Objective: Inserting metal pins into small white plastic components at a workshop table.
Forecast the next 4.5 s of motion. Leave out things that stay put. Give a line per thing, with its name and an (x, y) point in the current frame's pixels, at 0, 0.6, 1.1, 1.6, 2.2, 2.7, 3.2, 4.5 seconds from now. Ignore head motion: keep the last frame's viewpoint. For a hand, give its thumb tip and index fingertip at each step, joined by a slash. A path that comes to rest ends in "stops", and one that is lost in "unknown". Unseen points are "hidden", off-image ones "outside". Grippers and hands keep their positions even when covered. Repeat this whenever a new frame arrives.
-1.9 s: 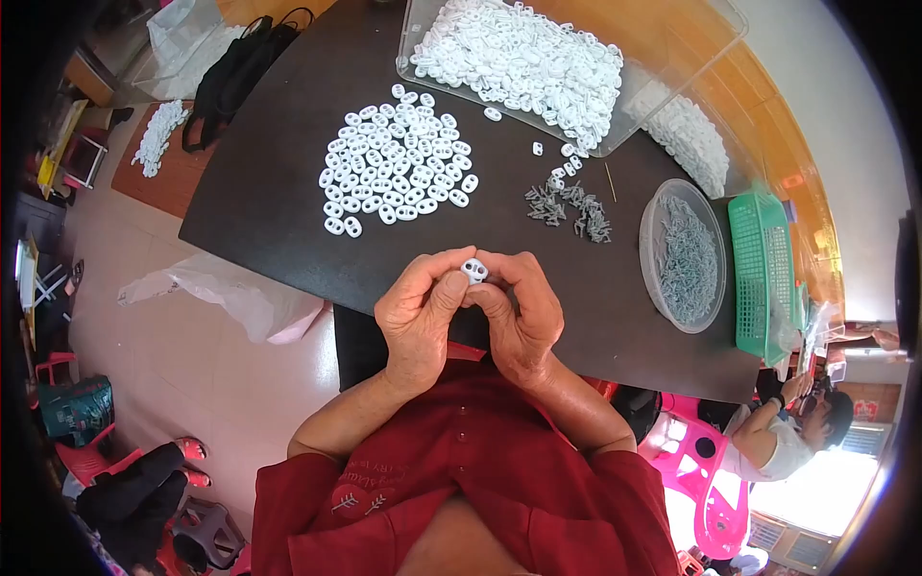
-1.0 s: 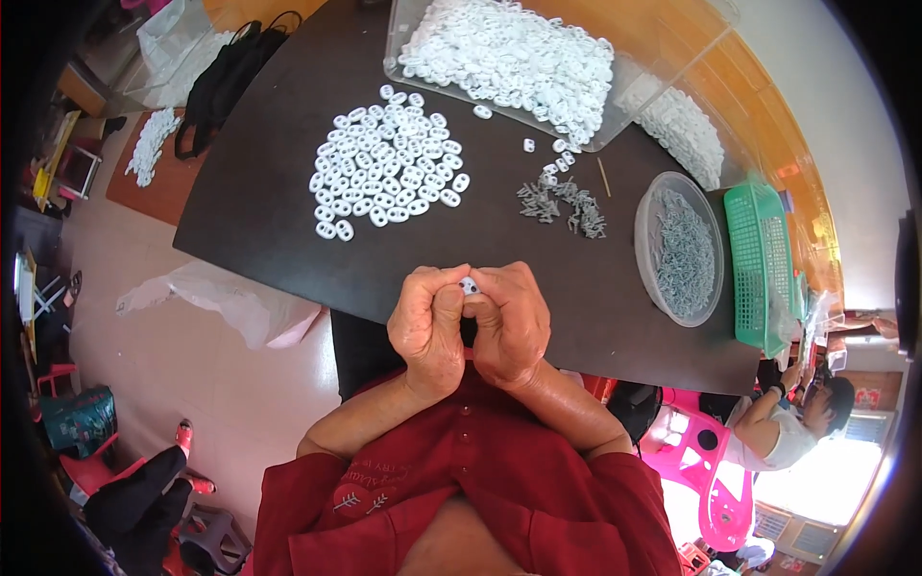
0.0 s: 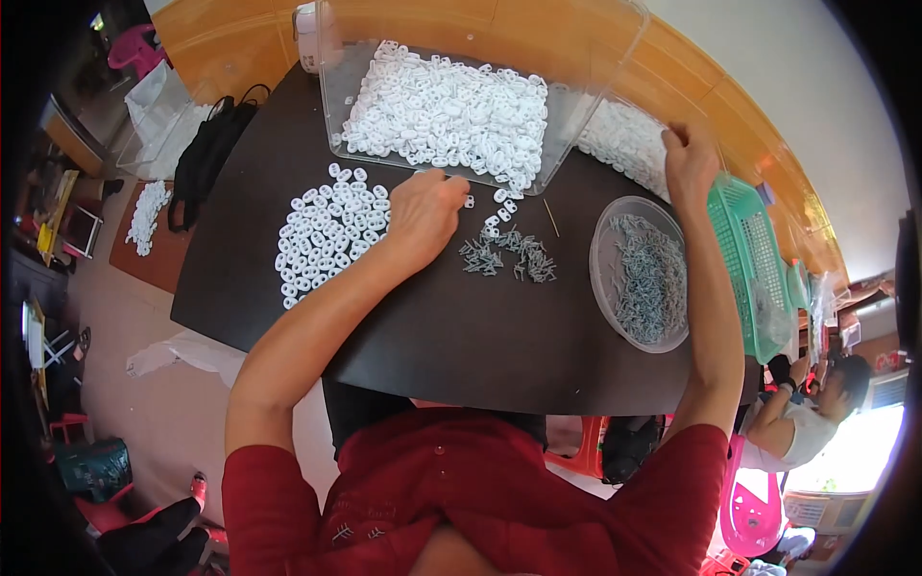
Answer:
small white plastic insert: (470, 202) hidden hidden hidden (416, 317) (414, 323) (415, 325) (411, 317)
left hand: (455, 197)/(454, 197) (482, 194)/(481, 189) (483, 193)/(483, 192) (458, 244)/(455, 240) (414, 313)/(422, 311) (415, 320)/(421, 315) (414, 322)/(423, 317) (410, 316)/(419, 310)
right hand: (668, 131)/(675, 123) (599, 201)/(598, 193) (545, 215)/(542, 210) (531, 258)/(527, 253) (495, 273)/(489, 264) (510, 273)/(507, 264) (451, 229)/(452, 223) (439, 316)/(438, 311)

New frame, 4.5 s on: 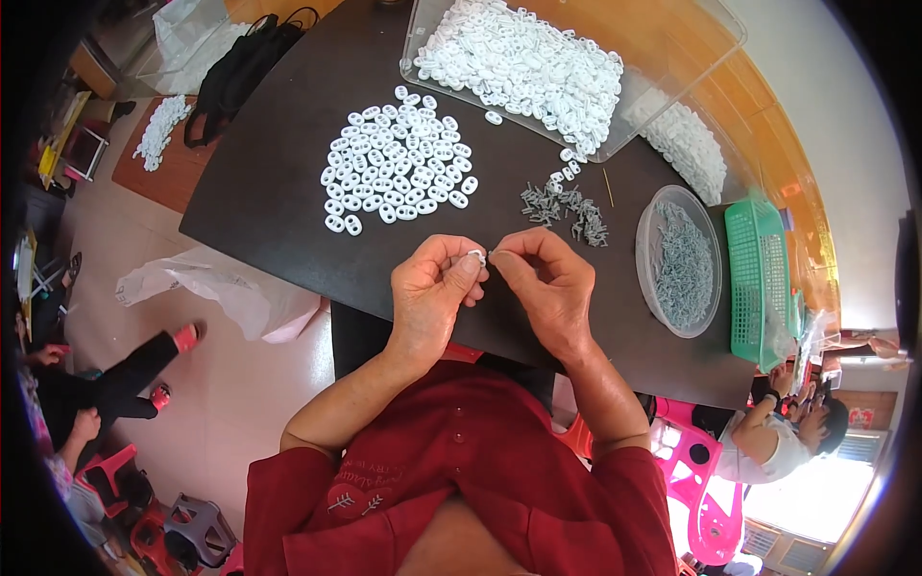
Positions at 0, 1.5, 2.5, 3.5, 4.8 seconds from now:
gray metal spring pin: (490, 255) (476, 259) (475, 256) (469, 258) (474, 266)
left hand: (473, 255)/(481, 251) (468, 259)/(474, 261) (464, 253)/(470, 253) (458, 257)/(463, 258) (462, 263)/(464, 260)
right hand: (503, 260)/(503, 255) (485, 261)/(483, 262) (488, 257)/(483, 254) (489, 250)/(490, 248) (578, 166)/(577, 159)

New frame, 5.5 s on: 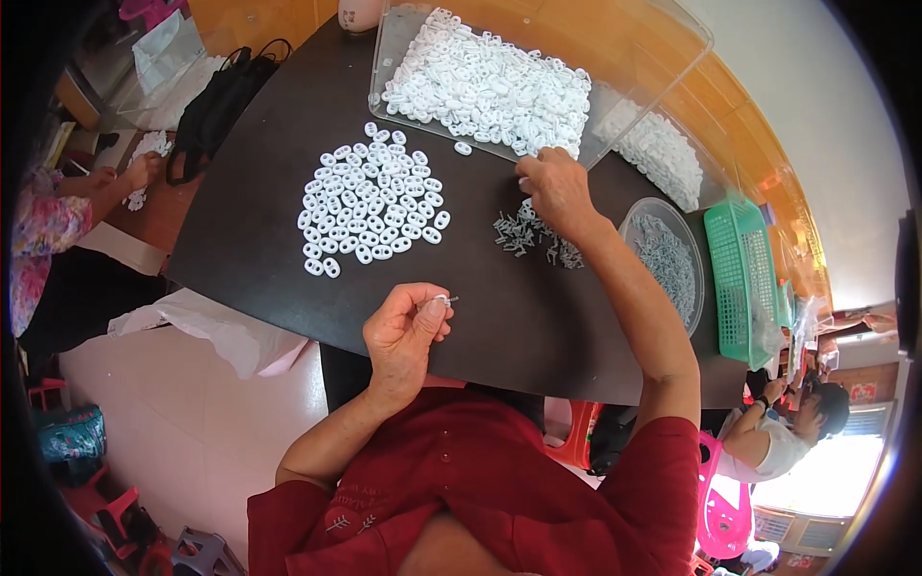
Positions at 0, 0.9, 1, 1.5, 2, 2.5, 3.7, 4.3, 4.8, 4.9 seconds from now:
small white plastic insert: (441, 300) (440, 296) (439, 293) (440, 297) (440, 299) (442, 299) (457, 307) (460, 311) (457, 319) (456, 319)
white oval plastic shell: hidden (490, 227) (481, 251) (462, 286) (455, 292) (451, 296) (455, 301) (458, 306) (455, 311) (453, 312)
right hand: (535, 178)/(528, 173) (496, 226)/(491, 214) (489, 250)/(482, 238) (472, 280)/(464, 269) (467, 287)/(461, 272) (464, 296)/(457, 282) (463, 310)/(466, 286) (463, 317)/(467, 289) (458, 323)/(463, 298) (455, 324)/(462, 299)

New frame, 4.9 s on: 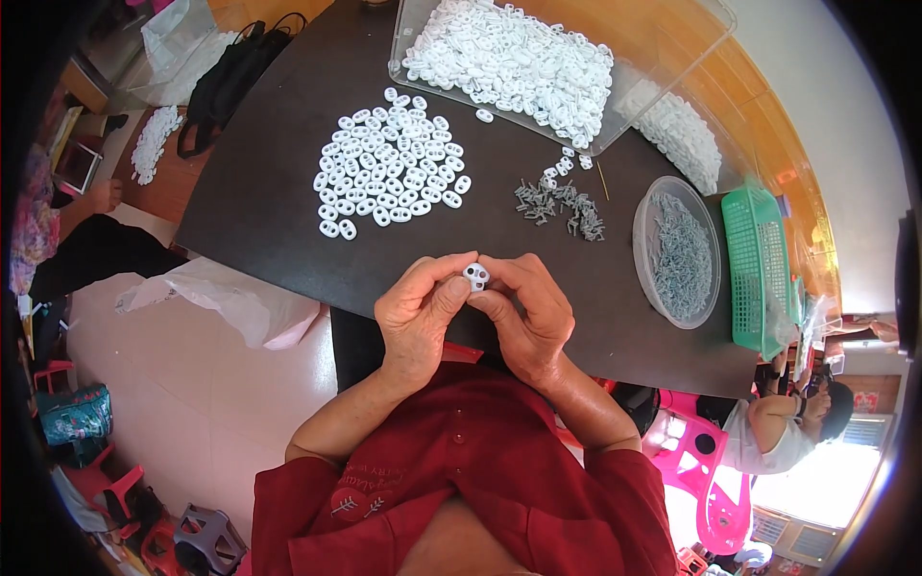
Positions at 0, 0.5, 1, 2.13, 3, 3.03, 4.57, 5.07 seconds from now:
small white plastic insert: (550, 171) (550, 171) (550, 171) (550, 171) hidden hidden (459, 233) hidden
left hand: (466, 281)/(472, 257) (458, 280)/(466, 263) (453, 286)/(465, 271) (466, 250)/(472, 229) (494, 173)/(498, 164) (495, 178)/(499, 169) (455, 230)/(459, 229) unknown
right hand: (475, 289)/(484, 262) (471, 289)/(482, 261) (465, 291)/(479, 269) (713, 152)/(720, 142) (555, 174)/(553, 167) (552, 175)/(551, 170) (488, 162)/(495, 164) (482, 158)/(484, 147)

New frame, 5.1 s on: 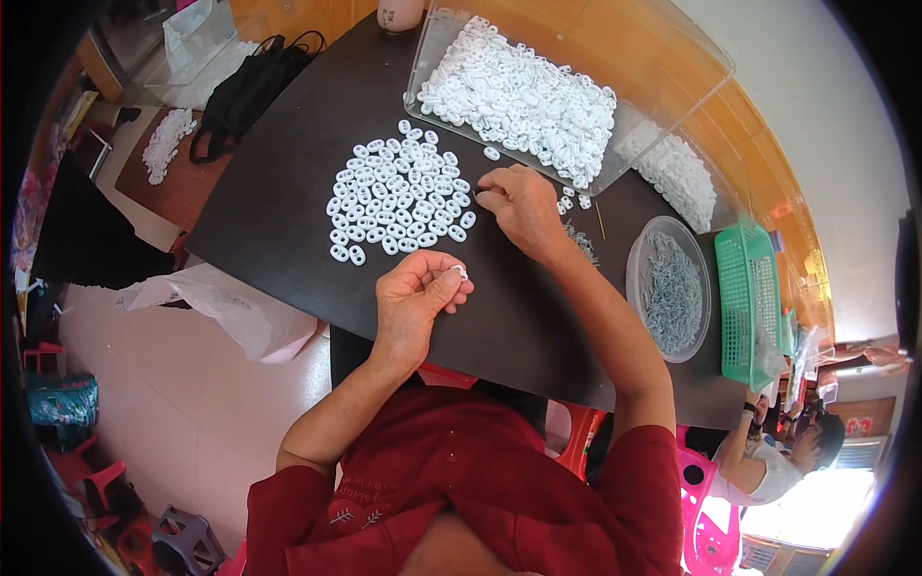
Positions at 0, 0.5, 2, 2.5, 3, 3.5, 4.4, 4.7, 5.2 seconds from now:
white oval plastic shell: (491, 153) (491, 153) (491, 153) (491, 153) (491, 153) (491, 153) (495, 180) (497, 224) (485, 290)
right hand: (487, 194)/(489, 184) (488, 191)/(492, 193) (486, 300)/(489, 288) (489, 290)/(487, 283) (480, 288)/(481, 288) (515, 180)/(512, 173) (500, 183)/(502, 171) (505, 226)/(502, 214) (495, 275)/(486, 281)

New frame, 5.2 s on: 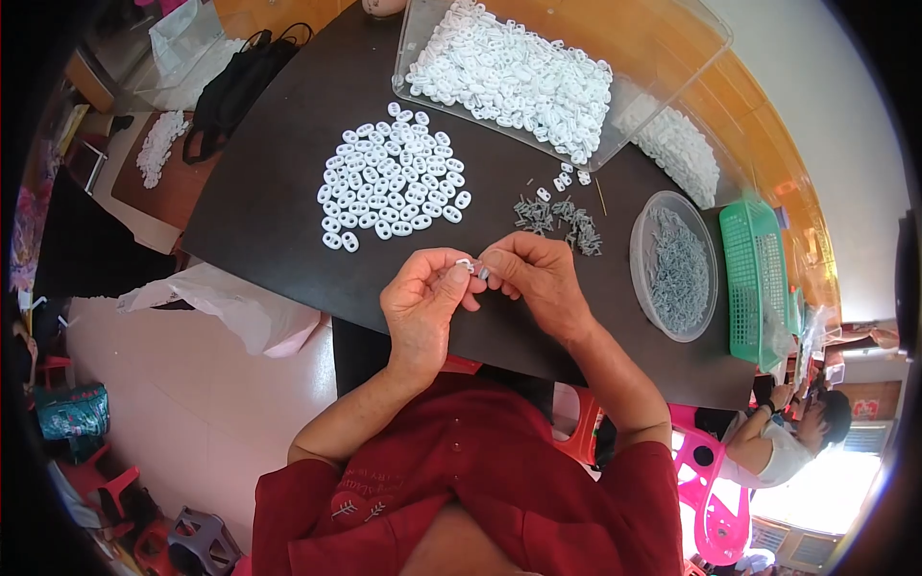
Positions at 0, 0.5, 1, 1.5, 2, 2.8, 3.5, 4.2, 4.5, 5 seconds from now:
small white plastic insert: (464, 265) (458, 260) (467, 271) (464, 271) (466, 271) (473, 275) (477, 280) stops
left hand: (461, 265)/(467, 260) (453, 259)/(461, 256) (467, 276)/(469, 260) (469, 279)/(469, 264) (471, 278)/(469, 264) (468, 274)/(469, 252) (467, 279)/(472, 253) stops
right hand: (492, 255)/(483, 262) (491, 263)/(482, 251) (501, 259)/(490, 248) (494, 259)/(485, 246) (494, 264)/(487, 254) (483, 287)/(482, 260) stops

